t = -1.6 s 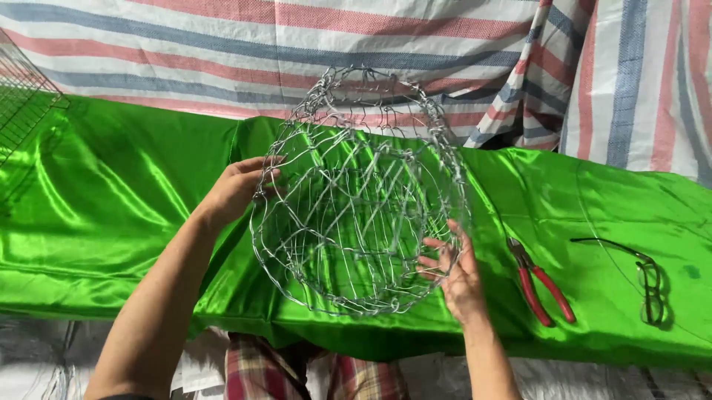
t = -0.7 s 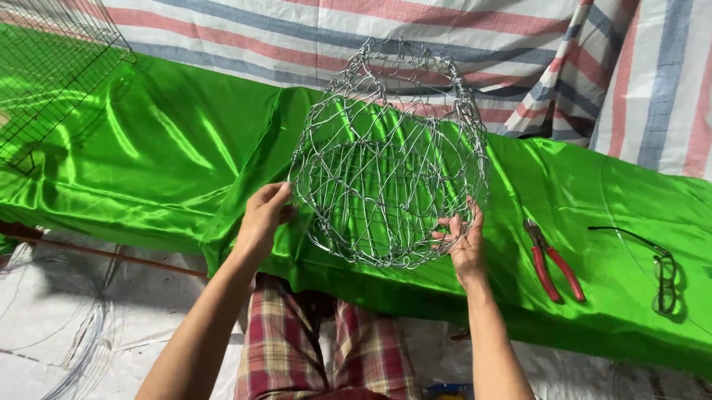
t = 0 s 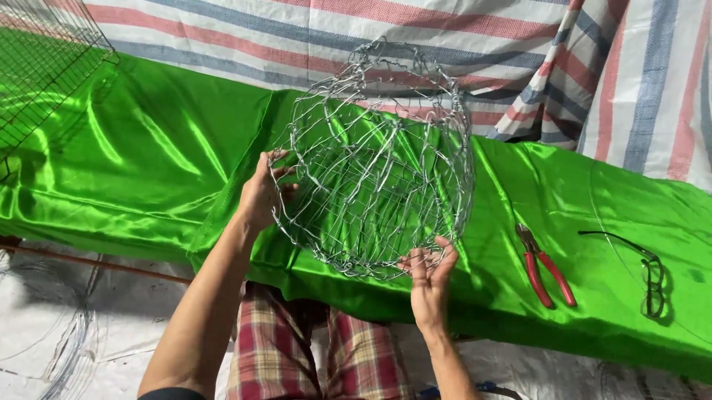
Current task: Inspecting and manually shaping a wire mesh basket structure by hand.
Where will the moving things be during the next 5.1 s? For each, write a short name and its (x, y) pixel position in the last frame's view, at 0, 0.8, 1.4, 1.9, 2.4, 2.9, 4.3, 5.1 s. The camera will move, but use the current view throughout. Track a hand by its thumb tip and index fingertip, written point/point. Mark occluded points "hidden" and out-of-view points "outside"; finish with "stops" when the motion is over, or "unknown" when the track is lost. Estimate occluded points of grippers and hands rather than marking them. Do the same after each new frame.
wire mesh basket: (375, 167) (370, 152) (371, 150) (368, 150) (368, 146) (369, 162) (347, 151) (349, 145)
left hand: (262, 153)/(286, 151) (355, 271)/(334, 232) (355, 267)/(332, 241) (346, 268)/(329, 241) (345, 271)/(325, 244) (239, 174)/(243, 161) (371, 258)/(351, 250) (363, 258)/(340, 254)
right hand: (417, 253)/(433, 236) (403, 266)/(406, 246) (398, 250)/(415, 248) (420, 256)/(427, 235) (424, 246)/(433, 243) (494, 199)/(475, 169) (388, 258)/(403, 241) (389, 252)/(400, 246)

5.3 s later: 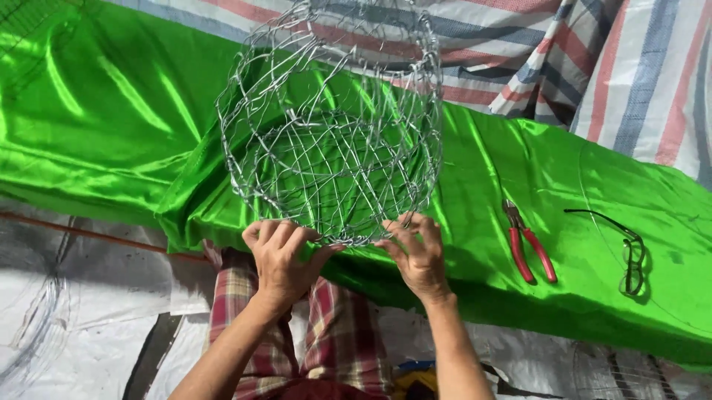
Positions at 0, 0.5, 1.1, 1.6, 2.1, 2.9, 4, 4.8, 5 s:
wire mesh basket: (332, 122) (339, 124) (349, 138) (357, 138) (351, 141) (349, 141) (343, 132) (348, 133) (348, 139)
left hand: (342, 244)/(318, 238) (341, 247)/(317, 243) (218, 120)/(231, 119) (211, 128)/(212, 138) (330, 260)/(310, 236) (342, 267)/(314, 245) (310, 230)/(301, 193) (284, 223)/(276, 180) (281, 230)/(290, 210)
right hand: (374, 237)/(388, 232) (382, 241)/(407, 241) (463, 178)/(442, 157) (418, 256)/(446, 232) (346, 266)/(378, 259) (348, 266)/(378, 262) (346, 242)/(397, 199) (356, 246)/(396, 220) (304, 240)/(339, 203)

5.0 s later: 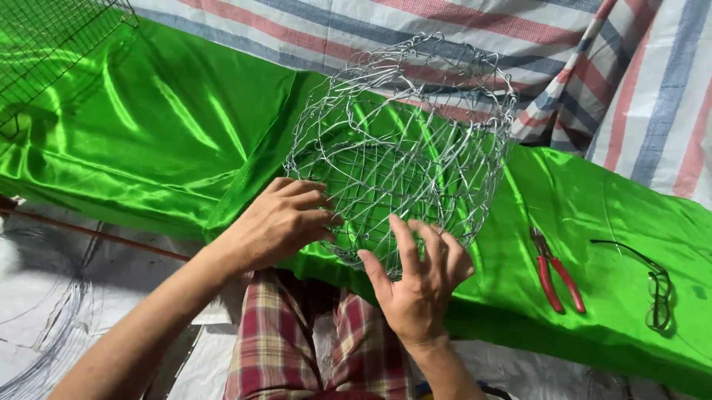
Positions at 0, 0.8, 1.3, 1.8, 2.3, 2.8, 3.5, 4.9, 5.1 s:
wire mesh basket: (400, 156) (403, 156) (403, 159) (396, 159) (402, 164) (405, 166) (414, 151) stops
left hand: (330, 241)/(338, 221) (345, 253)/(358, 246) (354, 242)/(362, 226) (327, 233)/(326, 204) (334, 225)/(319, 211) (354, 242)/(343, 219) (407, 252)/(415, 194) (380, 241)/(372, 217) (307, 167)/(295, 138)
right hand: (355, 251)/(393, 217) (365, 258)/(393, 254) (369, 259)/(392, 264) (382, 274)/(400, 241) (343, 238)/(356, 240) (381, 259)/(400, 245) (411, 250)/(451, 198) (432, 250)/(444, 236) (524, 204)/(529, 183)

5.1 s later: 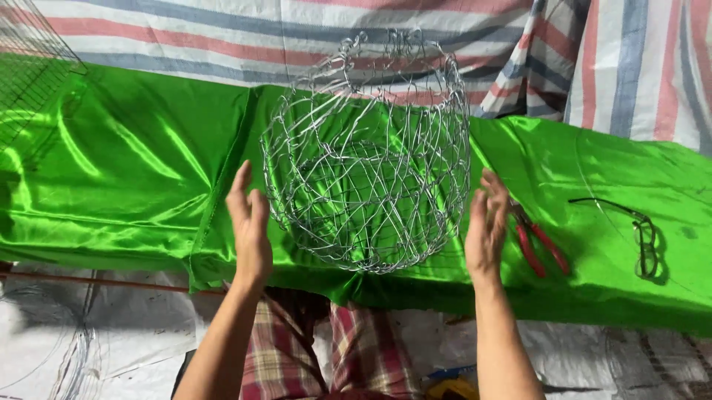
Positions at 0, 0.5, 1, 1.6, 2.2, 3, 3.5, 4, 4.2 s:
wire mesh basket: (366, 153) (353, 157) (354, 156) (348, 159) (347, 158) (347, 158) (361, 169) (367, 174) (352, 176)
green satin cloth: (349, 196) (349, 196) (349, 196) (349, 196) (349, 196) (349, 196) (345, 196) (322, 207) (323, 200)
left hand: (259, 190)/(246, 163) (232, 130)/(252, 115) (342, 251)/(335, 231) (311, 235)/(341, 224) (305, 226)/(316, 227) (322, 236)/(288, 197) (233, 248)/(215, 246) (160, 249)/(149, 245) (200, 252)/(182, 240)
right hand: (480, 190)/(487, 168) (435, 225)/(461, 192) (395, 253)/(412, 227) (359, 248)/(366, 229) (407, 238)/(408, 221) (391, 238)/(435, 194) (443, 217)/(452, 216) (444, 248)/(458, 236) (408, 251)/(428, 236)

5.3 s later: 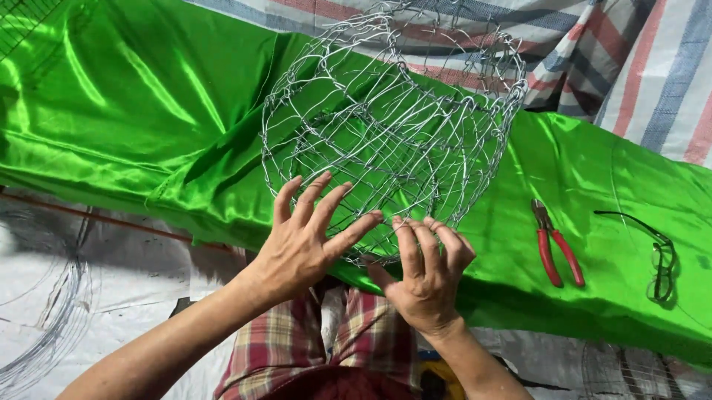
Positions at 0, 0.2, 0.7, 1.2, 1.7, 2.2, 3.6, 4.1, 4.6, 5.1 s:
left hand: (336, 230)/(379, 212) (358, 248)/(379, 216) (330, 254)/(351, 203) (318, 234)/(342, 204) (322, 225)/(334, 194) (273, 128)/(260, 107) (368, 239)/(366, 207) (364, 239)/(350, 201) (347, 221)/(373, 146) (367, 206)/(383, 160)
right hand: (358, 254)/(396, 218) (366, 250)/(393, 222) (361, 259)/(398, 216) (379, 250)/(398, 222) (369, 254)/(398, 216) (489, 186)/(474, 167) (424, 235)/(438, 216) (473, 204)/(479, 189) (383, 223)/(414, 169) (363, 213)/(404, 172)

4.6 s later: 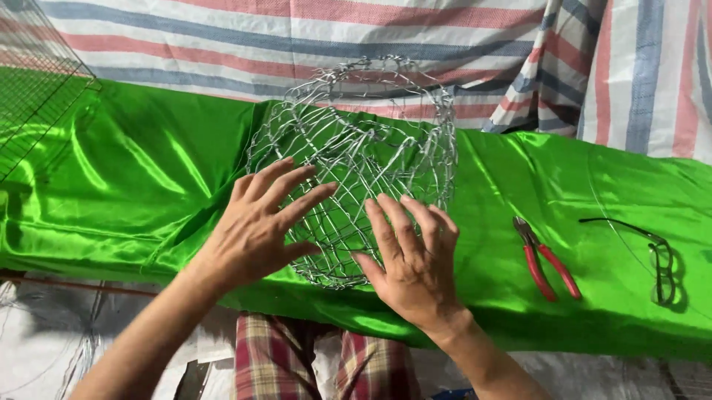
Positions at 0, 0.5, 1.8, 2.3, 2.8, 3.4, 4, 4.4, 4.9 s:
wire mesh basket: (350, 172) (350, 171) (351, 168) (348, 162) (348, 157) (352, 181) (340, 185) (342, 188) (340, 183)
left hand: (320, 255)/(333, 183) (336, 238)/(343, 195) (337, 232)/(343, 182) (392, 230)/(406, 188) (396, 214)/(412, 189) (336, 228)/(301, 172) (254, 184)/(247, 169) (219, 161)/(221, 140) (257, 121)/(272, 110)
right hand: (353, 253)/(369, 199) (331, 245)/(362, 203) (383, 238)/(406, 191) (423, 218)/(416, 179) (416, 207)/(423, 176) (443, 212)/(456, 160) (382, 57)/(382, 57) (409, 39)/(407, 39) (386, 70)/(376, 50)

